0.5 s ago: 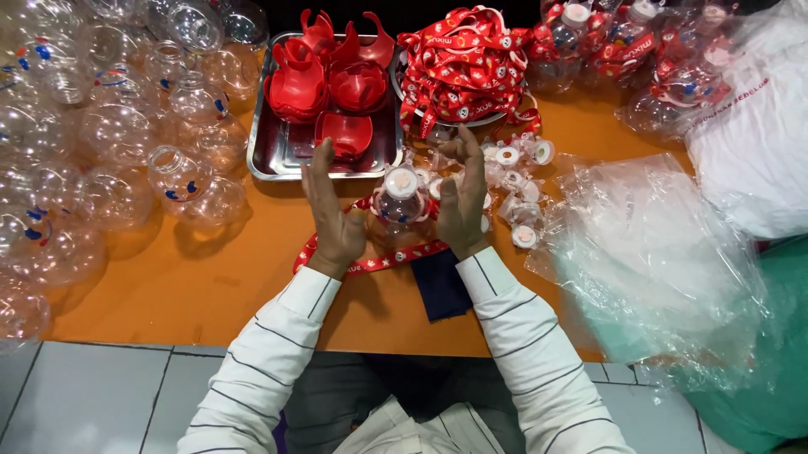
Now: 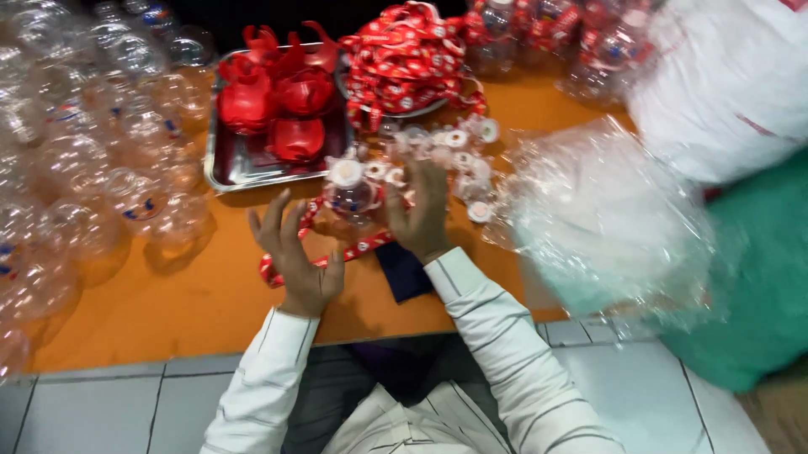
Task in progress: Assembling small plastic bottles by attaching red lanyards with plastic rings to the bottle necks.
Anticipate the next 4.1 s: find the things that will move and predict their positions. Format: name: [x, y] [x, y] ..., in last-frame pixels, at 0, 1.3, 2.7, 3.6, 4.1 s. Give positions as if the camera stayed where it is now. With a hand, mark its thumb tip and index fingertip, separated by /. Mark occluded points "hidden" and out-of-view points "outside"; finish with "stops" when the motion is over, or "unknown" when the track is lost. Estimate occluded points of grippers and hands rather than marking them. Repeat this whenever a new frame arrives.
clear plastic bag: hidden hidden [623, 220] [394, 280] [384, 287]
left hand: [342, 251]/[306, 201] [381, 275]/[380, 277] [373, 273]/[374, 274] [351, 283]/[354, 264] [334, 285]/[335, 267]
right hand: [384, 187]/[395, 154] [619, 226]/[644, 213] [701, 254]/[701, 236] [424, 364]/[419, 329] [443, 255]/[441, 250]

